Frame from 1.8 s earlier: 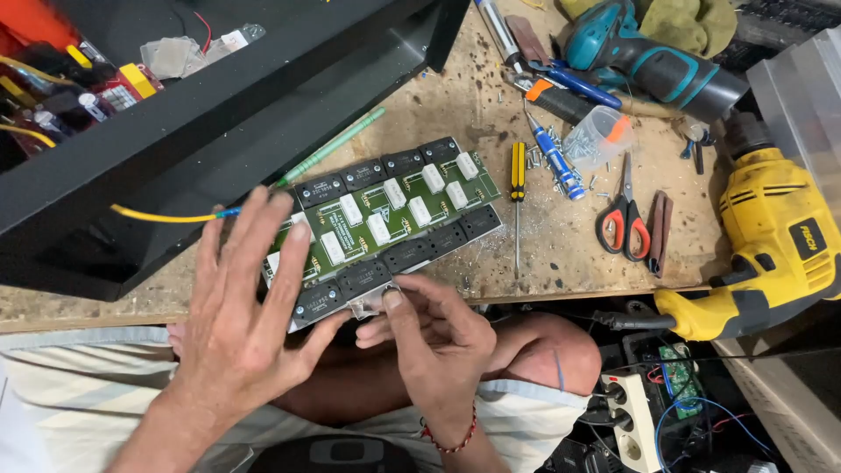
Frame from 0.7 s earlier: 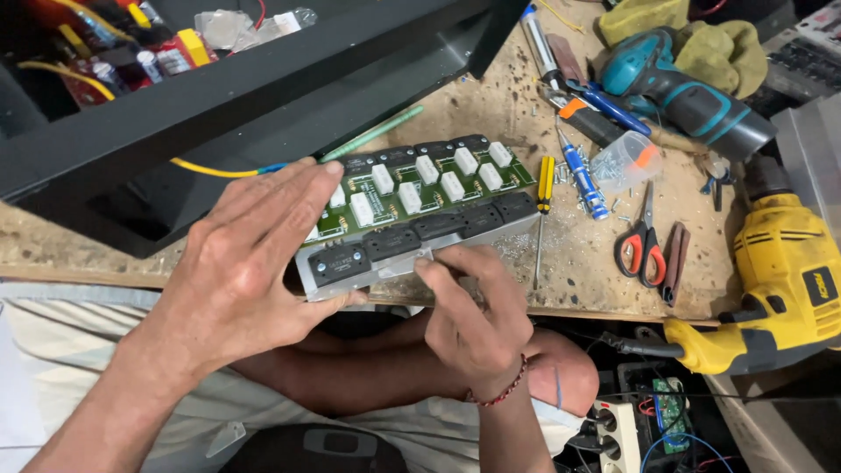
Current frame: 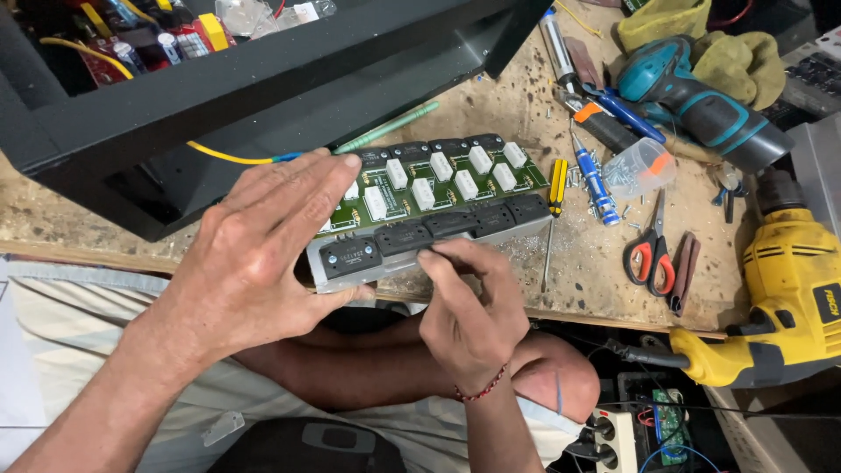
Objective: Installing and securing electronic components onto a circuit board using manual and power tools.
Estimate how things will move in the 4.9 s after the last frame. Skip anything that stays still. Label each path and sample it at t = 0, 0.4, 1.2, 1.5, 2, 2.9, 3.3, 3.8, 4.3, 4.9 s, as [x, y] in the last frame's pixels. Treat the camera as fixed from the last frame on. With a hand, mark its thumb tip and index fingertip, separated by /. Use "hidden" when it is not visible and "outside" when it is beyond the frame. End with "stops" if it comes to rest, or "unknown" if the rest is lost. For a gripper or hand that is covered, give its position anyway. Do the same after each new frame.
right hand: [454, 259]/[424, 254] [447, 262]/[421, 260] [442, 260]/[415, 258] [444, 259]/[418, 257] [444, 259]/[417, 258] [445, 260]/[418, 259] [438, 266]/[423, 261] [439, 267]/[412, 263] stops

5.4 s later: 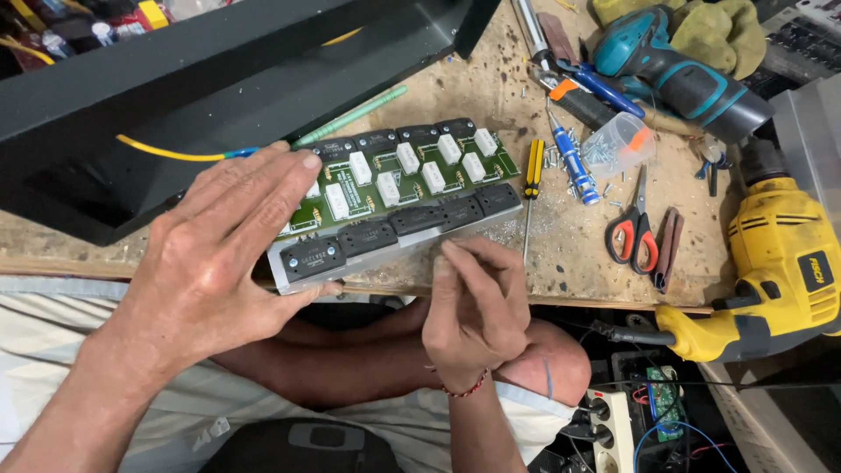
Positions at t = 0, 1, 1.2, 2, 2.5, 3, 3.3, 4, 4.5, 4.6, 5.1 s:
left hand: [344, 286]/[311, 171] [347, 280]/[317, 167] [346, 284]/[317, 168] [348, 290]/[322, 171] [348, 286]/[322, 171] [345, 289]/[321, 171] [347, 285]/[318, 171] [350, 294]/[320, 175] [345, 294]/[323, 178] [347, 293]/[322, 178] [359, 300]/[315, 173]
right hand: [447, 259]/[449, 246] [405, 245]/[401, 245] [409, 247]/[400, 246] [416, 249]/[402, 250] [418, 248]/[404, 250] [419, 250]/[402, 249] [416, 247]/[401, 249] [415, 265]/[417, 247] [386, 266]/[378, 254] stops

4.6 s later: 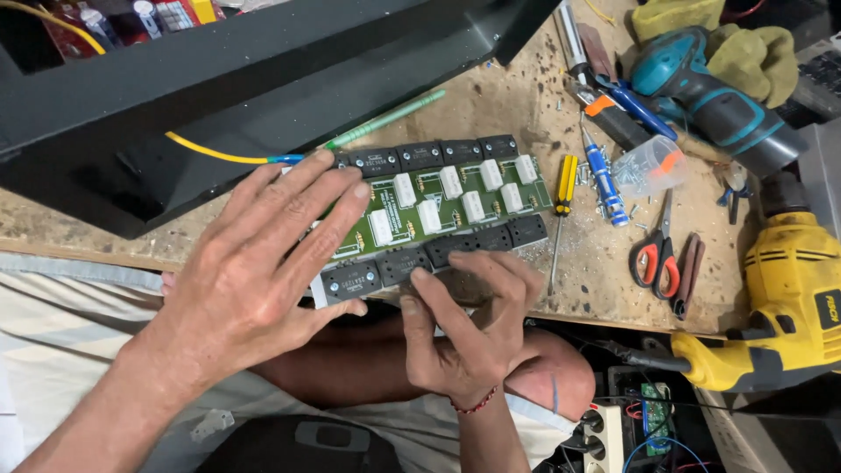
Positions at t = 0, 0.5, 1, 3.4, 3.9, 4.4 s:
green circuit board on aluminium heatsink: [420, 217] [417, 222] [415, 221] [401, 226] [401, 226] [394, 218]
left hand: [370, 310]/[363, 196] [389, 325]/[356, 190] [399, 333]/[398, 305] unknown
right hand: [418, 289]/[414, 276] [414, 291]/[409, 276] [422, 291]/[410, 274] [636, 206]/[634, 207] [640, 202]/[628, 202] [673, 176]/[678, 191]

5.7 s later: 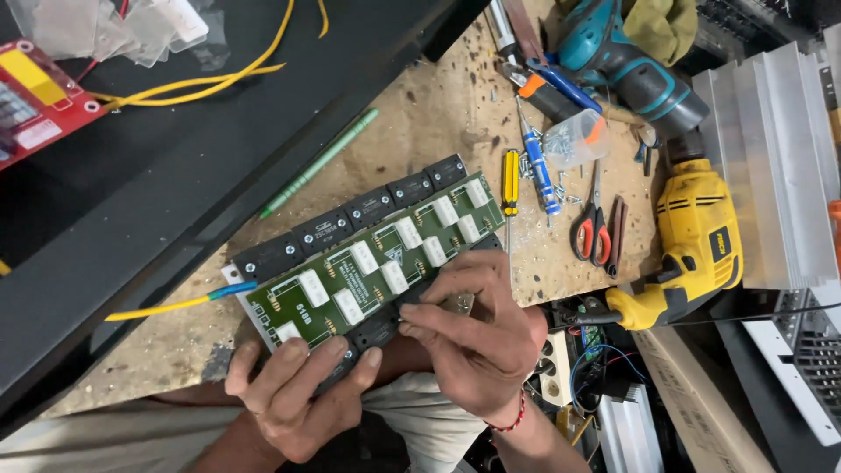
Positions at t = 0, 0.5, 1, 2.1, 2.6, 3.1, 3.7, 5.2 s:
green circuit board on aluminium heatsink: [369, 269] [373, 273] [374, 272] [356, 262] hidden hidden [372, 261] [378, 253]
left hand: [378, 373]/[376, 366] [380, 379]/[382, 367] [387, 370]/[382, 366] [343, 395]/[363, 365] unknown
right hand: [403, 316]/[404, 310] [402, 314]/[399, 313] [418, 330]/[383, 319] [401, 341]/[406, 330] [475, 332]/[450, 339] [559, 224]/[558, 218] [460, 316]/[436, 309] [359, 316]/[362, 317]

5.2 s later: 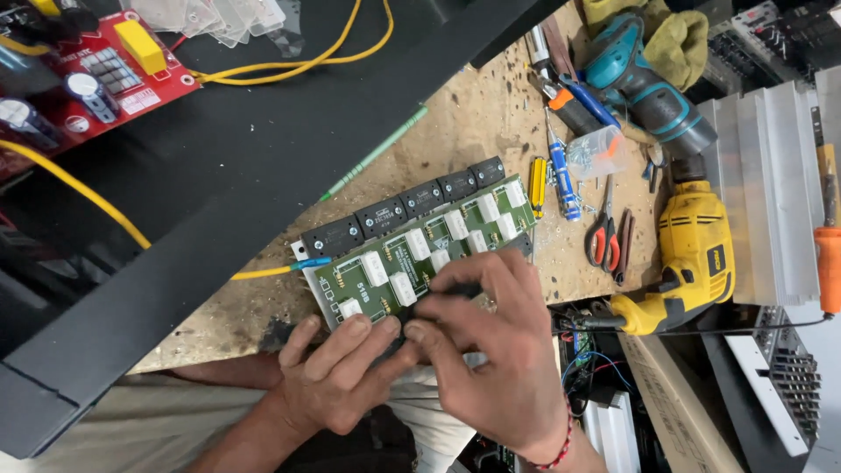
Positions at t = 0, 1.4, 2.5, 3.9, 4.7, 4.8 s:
green circuit board on aluminium heatsink: [415, 255] [414, 258] [411, 250] hidden [402, 246] [392, 246]
blue precision screwdriver: [564, 180] [564, 180] [564, 180] [564, 176] [606, 164] [622, 159]
left hand: [410, 368]/[417, 348] [390, 373]/[418, 343] [399, 361]/[396, 354] unknown
right hand: [416, 314]/[418, 315] [450, 317]/[431, 334] [424, 309]/[441, 335] [595, 206]/[596, 199] [656, 153]/[637, 159] [653, 150]/[652, 154]

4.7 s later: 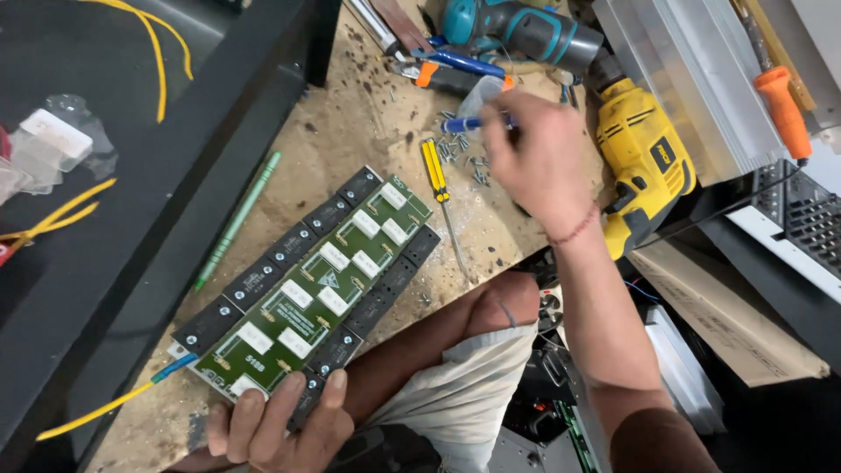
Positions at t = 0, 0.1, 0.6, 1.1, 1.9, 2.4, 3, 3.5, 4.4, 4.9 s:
blue precision screwdriver: [480, 122] [489, 112] [423, 319] [399, 320] [369, 335] [351, 340] [361, 363] [363, 359] [367, 352] [372, 367]
small silver screw: [347, 340] [347, 340] [347, 340] [347, 340] [337, 344] [331, 347] [325, 349] [321, 351] [314, 355] [287, 368]
left hand: [334, 406]/[343, 384] [334, 411]/[343, 388] [341, 393]/[346, 380] [351, 382]/[347, 377] [333, 390]/[350, 376] [335, 391]/[349, 375] [332, 397]/[350, 376] [336, 401]/[348, 375] [340, 399]/[348, 374] [344, 378]/[342, 375]
right hand: [501, 99]/[490, 111] [494, 99]/[497, 102] [429, 319]/[433, 293] [393, 319]/[401, 303] [359, 354]/[344, 298] [369, 352]/[328, 306] [326, 407]/[316, 345] [331, 362]/[296, 349] [341, 378]/[342, 335] [355, 404]/[360, 350]

